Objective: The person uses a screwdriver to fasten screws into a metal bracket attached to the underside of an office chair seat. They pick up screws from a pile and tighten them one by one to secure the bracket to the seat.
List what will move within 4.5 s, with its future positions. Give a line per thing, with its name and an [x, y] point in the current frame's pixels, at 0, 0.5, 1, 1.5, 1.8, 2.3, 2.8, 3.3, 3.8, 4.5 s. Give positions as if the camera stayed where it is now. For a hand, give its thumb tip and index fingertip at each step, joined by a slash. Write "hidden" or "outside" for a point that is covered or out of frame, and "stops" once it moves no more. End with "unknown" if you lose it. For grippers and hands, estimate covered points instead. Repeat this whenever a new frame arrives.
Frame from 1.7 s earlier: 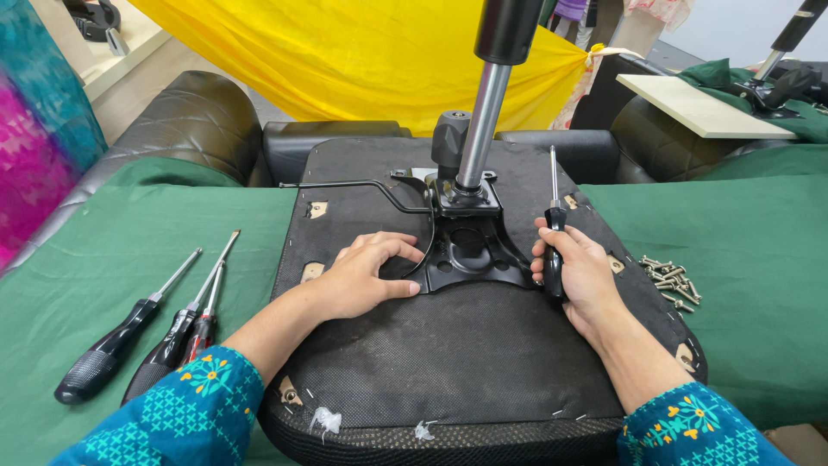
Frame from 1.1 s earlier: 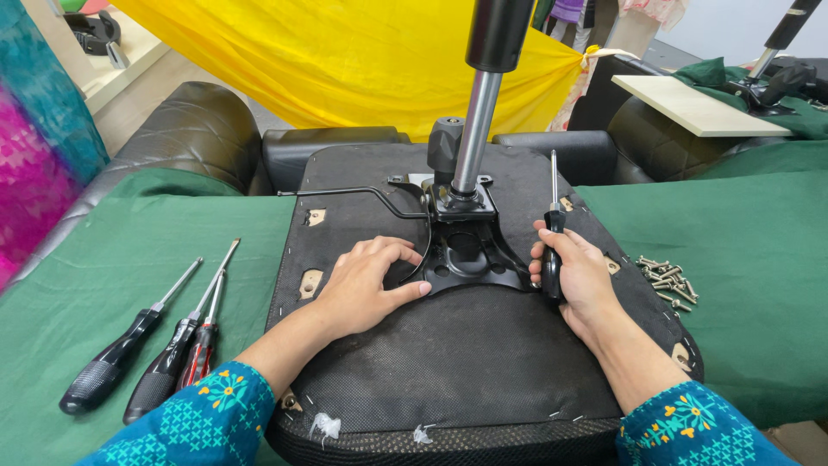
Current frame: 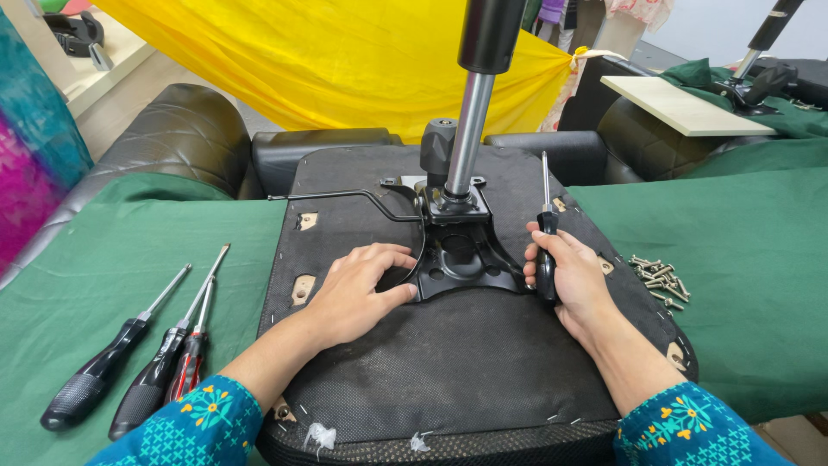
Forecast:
black-handled Phillips screwdriver: [546, 230] [546, 230] [546, 229] [546, 230] [545, 229] [568, 234] [560, 214] [543, 177] [342, 220] [329, 234]
left hand: [411, 293]/[410, 267] [414, 293]/[411, 264] [415, 293]/[411, 265] [411, 295]/[413, 266] [408, 298]/[411, 265] [414, 293]/[412, 265] [400, 297]/[411, 258] [266, 252]/[276, 228] [301, 305]/[297, 261] [302, 295]/[291, 284]
right hand: [541, 233]/[528, 228] [539, 232]/[527, 227] [538, 232]/[526, 227] [539, 232]/[526, 227] [539, 232]/[526, 227] [549, 228]/[547, 242] [533, 253]/[553, 237] [511, 226]/[533, 204] [309, 265]/[328, 239] [302, 276]/[319, 253]

